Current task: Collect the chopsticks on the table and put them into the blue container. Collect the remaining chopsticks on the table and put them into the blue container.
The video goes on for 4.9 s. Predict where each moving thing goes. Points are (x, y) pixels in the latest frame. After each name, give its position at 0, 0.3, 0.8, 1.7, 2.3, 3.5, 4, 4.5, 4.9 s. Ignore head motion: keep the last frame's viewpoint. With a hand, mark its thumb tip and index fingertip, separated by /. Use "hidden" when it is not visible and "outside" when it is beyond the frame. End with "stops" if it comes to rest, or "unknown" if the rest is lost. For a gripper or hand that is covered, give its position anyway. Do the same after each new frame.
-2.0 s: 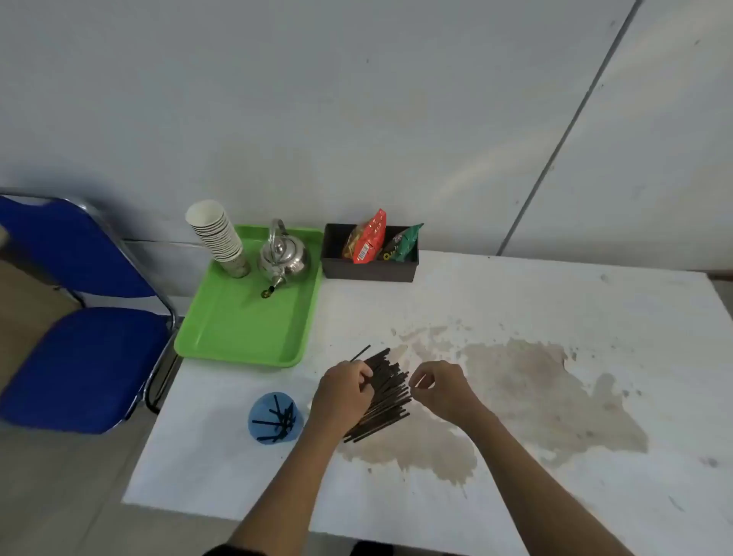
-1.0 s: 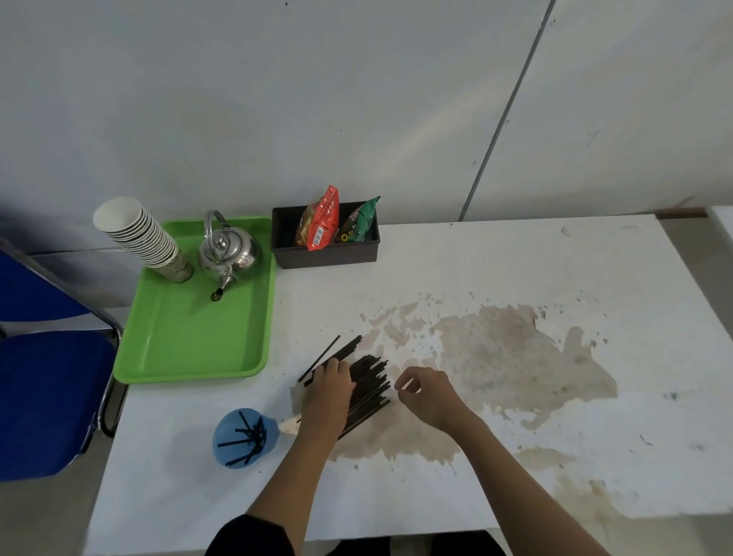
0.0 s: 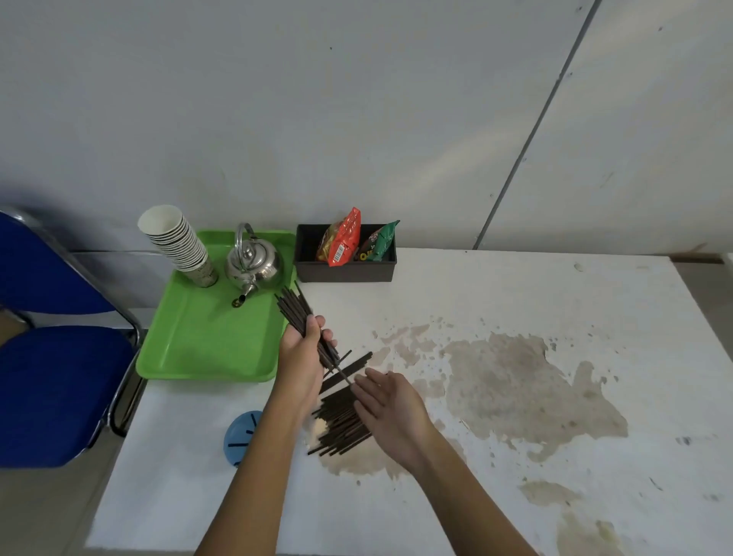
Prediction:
bunch of dark chopsticks: (310, 330) (323, 329) (331, 343) (253, 368) (193, 435) (246, 436) (246, 436) hidden hidden
left hand: (311, 318)/(320, 314) (326, 319)/(334, 307) (339, 325)/(353, 339) (276, 358)/(285, 361) (205, 419)/(215, 420) (255, 427)/(218, 409) (219, 441)/(200, 410) (293, 412)/(292, 398) (371, 413)/(357, 381)
right hand: (384, 376)/(362, 375) (369, 356)/(337, 353) (374, 353)/(335, 348) (306, 363)/(258, 365) (254, 439)/(238, 418) (267, 455)/(255, 405) (284, 432)/(248, 402) (346, 396)/(328, 374) (401, 408)/(392, 398)

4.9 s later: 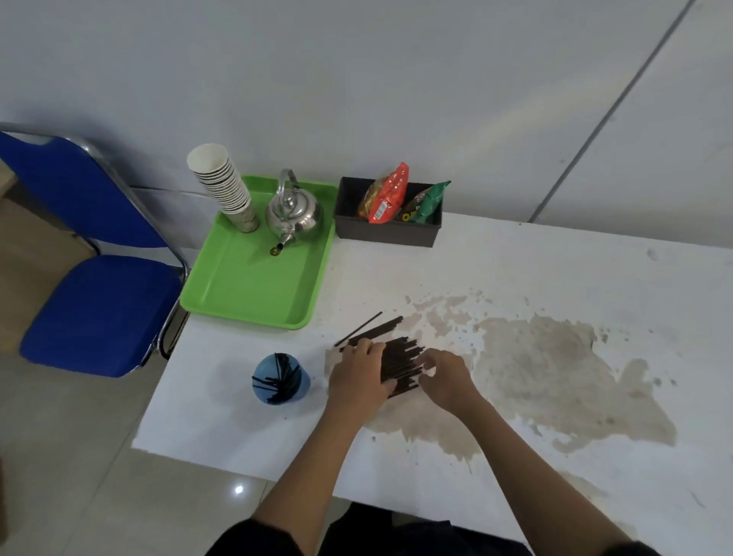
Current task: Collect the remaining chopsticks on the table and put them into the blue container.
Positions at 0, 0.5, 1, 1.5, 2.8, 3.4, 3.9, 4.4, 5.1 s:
bunch of dark chopsticks: hidden (396, 359) (395, 360) (395, 358) (348, 286) (338, 298) (251, 331) (216, 372) (213, 362)
left hand: (394, 376)/(384, 343) (397, 368)/(388, 348) (391, 369)/(381, 347) (385, 366)/(379, 347) (355, 279)/(362, 270) (350, 290)/(357, 297) (261, 321)/(285, 343) (227, 371)/(244, 379) (214, 352)/(237, 335)
right hand: (426, 377)/(418, 366) (440, 375)/(430, 369) (443, 381)/(429, 379) (439, 383)/(425, 380) (393, 316)/(359, 304) (366, 306)/(341, 297) (322, 333)/(290, 334) (302, 385)/(289, 360) (282, 390)/(277, 370)

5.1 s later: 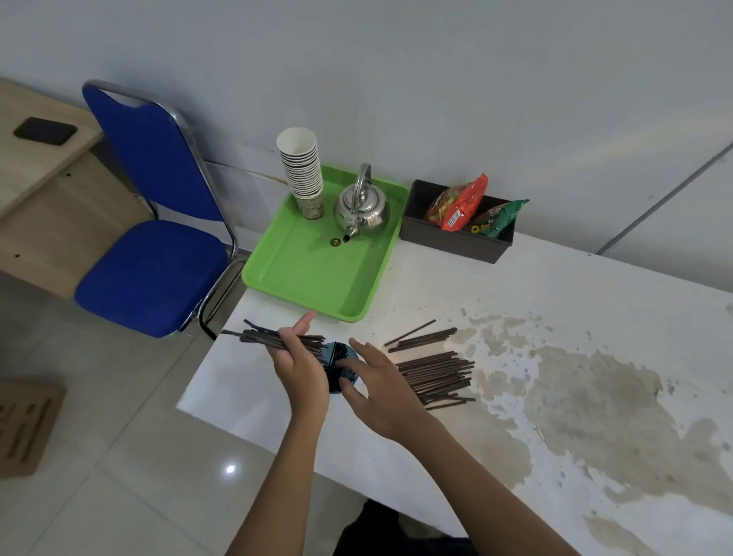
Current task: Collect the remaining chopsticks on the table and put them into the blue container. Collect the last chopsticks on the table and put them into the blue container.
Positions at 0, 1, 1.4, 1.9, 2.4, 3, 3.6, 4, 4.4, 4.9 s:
bunch of dark chopsticks: (281, 339) (301, 351) (320, 353) (336, 364) hidden hidden hidden hidden hidden hidden
bunch of dark chopsticks: (435, 376) (435, 376) (435, 376) (435, 376) (435, 376) (435, 376) (457, 378) (463, 381) (461, 378) (458, 372)
left hand: (284, 330)/(305, 317) (313, 345)/(327, 334) (328, 347)/(334, 331) (323, 366)/(316, 339) (316, 357)/(313, 325) (390, 366)/(399, 335) (446, 398)/(435, 360) (447, 369)/(426, 327) (451, 404)/(437, 360) (444, 384)/(438, 363)
right hand: (343, 380)/(337, 359) (345, 387)/(338, 379) (348, 381)/(366, 372) (347, 379)/(364, 370) (350, 373)/(323, 336) (427, 363)/(420, 327) (502, 410)/(493, 368) (501, 415)/(487, 376) (499, 425)/(481, 381) (499, 417)/(481, 383)

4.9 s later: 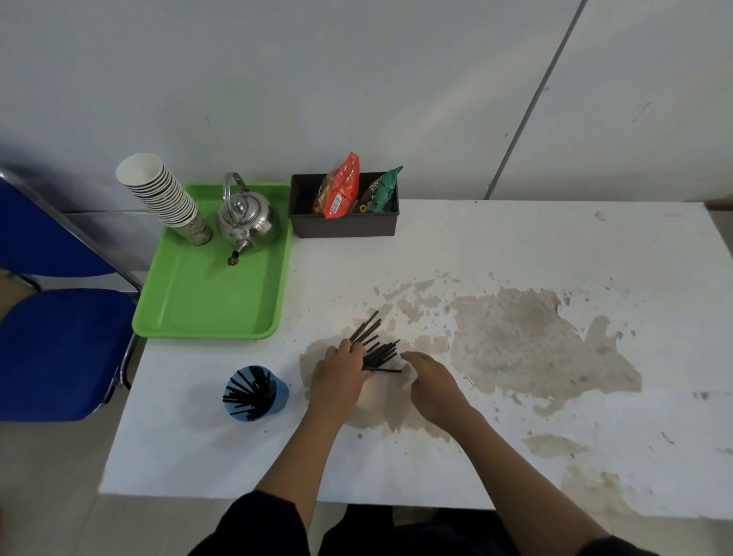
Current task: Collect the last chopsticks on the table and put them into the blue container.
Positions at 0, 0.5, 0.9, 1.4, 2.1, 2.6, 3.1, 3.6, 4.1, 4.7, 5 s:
bunch of dark chopsticks: (370, 353) (365, 345) (361, 345) (351, 335) (320, 323) (238, 285) (245, 285) (223, 286) (206, 297) (205, 324) (180, 349)
left hand: (370, 366)/(362, 348) (356, 364)/(354, 343) (345, 364)/(347, 348) (354, 343)/(353, 348) (337, 318)/(343, 326) (259, 263)/(275, 263) (270, 270)/(284, 264) (264, 268)/(269, 258) (263, 276)/(273, 273) (252, 284)/(291, 276) (247, 300)/(255, 277)
right hand: (424, 380)/(403, 353) (419, 376)/(404, 351) (416, 375)/(402, 351) (377, 331)/(370, 309) (342, 280)/(329, 262) (338, 313)/(303, 312) (334, 284)/(294, 280) (312, 278)/(264, 283) (305, 281)/(258, 285) (305, 292)/(254, 293) (297, 301)/(244, 307)

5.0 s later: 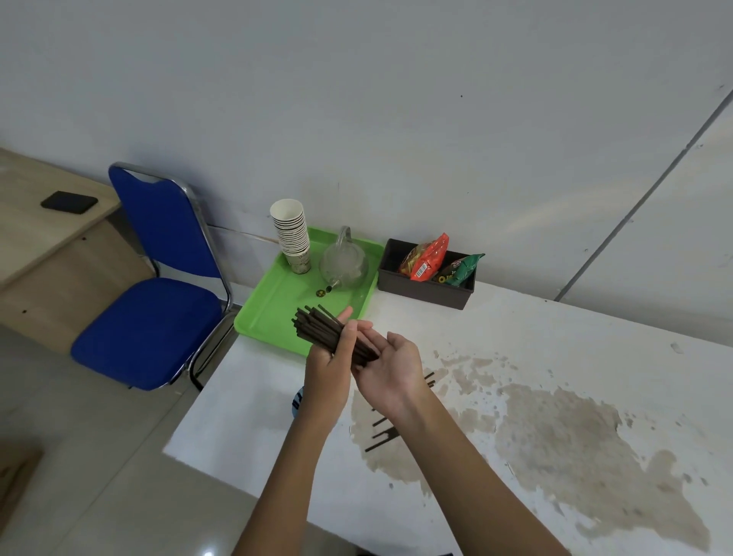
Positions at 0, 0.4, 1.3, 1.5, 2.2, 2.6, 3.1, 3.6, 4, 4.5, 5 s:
bunch of dark chopsticks: (334, 336) (272, 355) (274, 375) (282, 375) (288, 379) (290, 379) (304, 384) (315, 394) (322, 396) hidden hidden
left hand: (355, 322)/(368, 307) (285, 334)/(304, 327) (281, 361)/(301, 354) (286, 362)/(309, 359) (294, 366)/(315, 371) (296, 367)/(315, 376) (315, 370)/(330, 363) (334, 380)/(306, 350) (304, 373)/(307, 349) (308, 357)/(295, 341) (289, 366)/(295, 346)
right hand: (384, 337)/(346, 328) (350, 351)/(334, 350) (321, 416)/(319, 412) (320, 418)/(320, 415) (320, 422)/(321, 409) (322, 419)/(323, 409) (323, 419)/(324, 413) (323, 418)/(323, 401) (318, 414)/(332, 385) (328, 391)/(317, 362) (307, 411)/(301, 382)

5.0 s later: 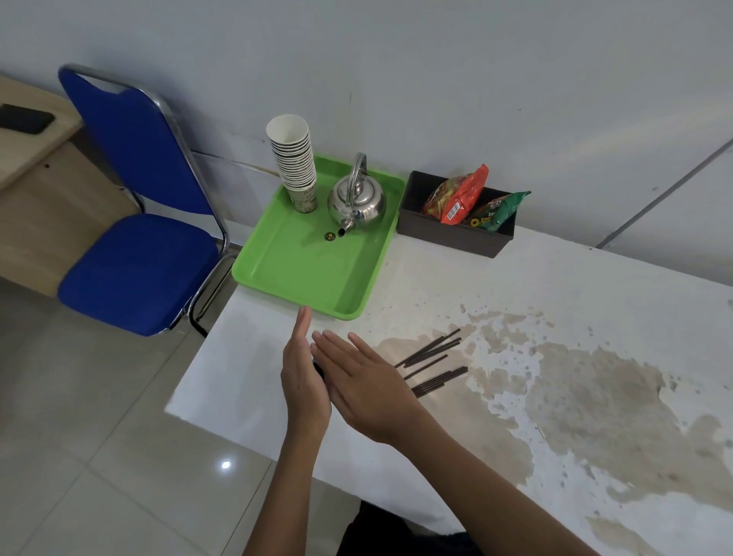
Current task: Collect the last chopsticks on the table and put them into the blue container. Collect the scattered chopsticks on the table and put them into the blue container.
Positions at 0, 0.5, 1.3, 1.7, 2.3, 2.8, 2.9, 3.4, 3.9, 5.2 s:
small bunch of dark chopsticks: (429, 363) (429, 363) (429, 363) (434, 361) (437, 354) (439, 355) (436, 360) (443, 363) (441, 364) (449, 372)
left hand: (301, 330)/(307, 304) (302, 345)/(310, 319) (428, 343)/(442, 325) (432, 369)/(408, 337) (430, 362)/(419, 334) (429, 347)/(419, 320) (413, 355)/(402, 328) (432, 346)/(418, 320) (450, 387)/(436, 344) (452, 379)/(430, 364)
right hand: (325, 381)/(316, 346) (343, 393)/(327, 355) (469, 355)/(462, 328) (475, 360)/(464, 325) (459, 359)/(450, 333) (465, 349)/(457, 323) (464, 351)/(458, 322) (474, 357)/(474, 327) (498, 398)/(490, 366) (497, 406)/(488, 371)

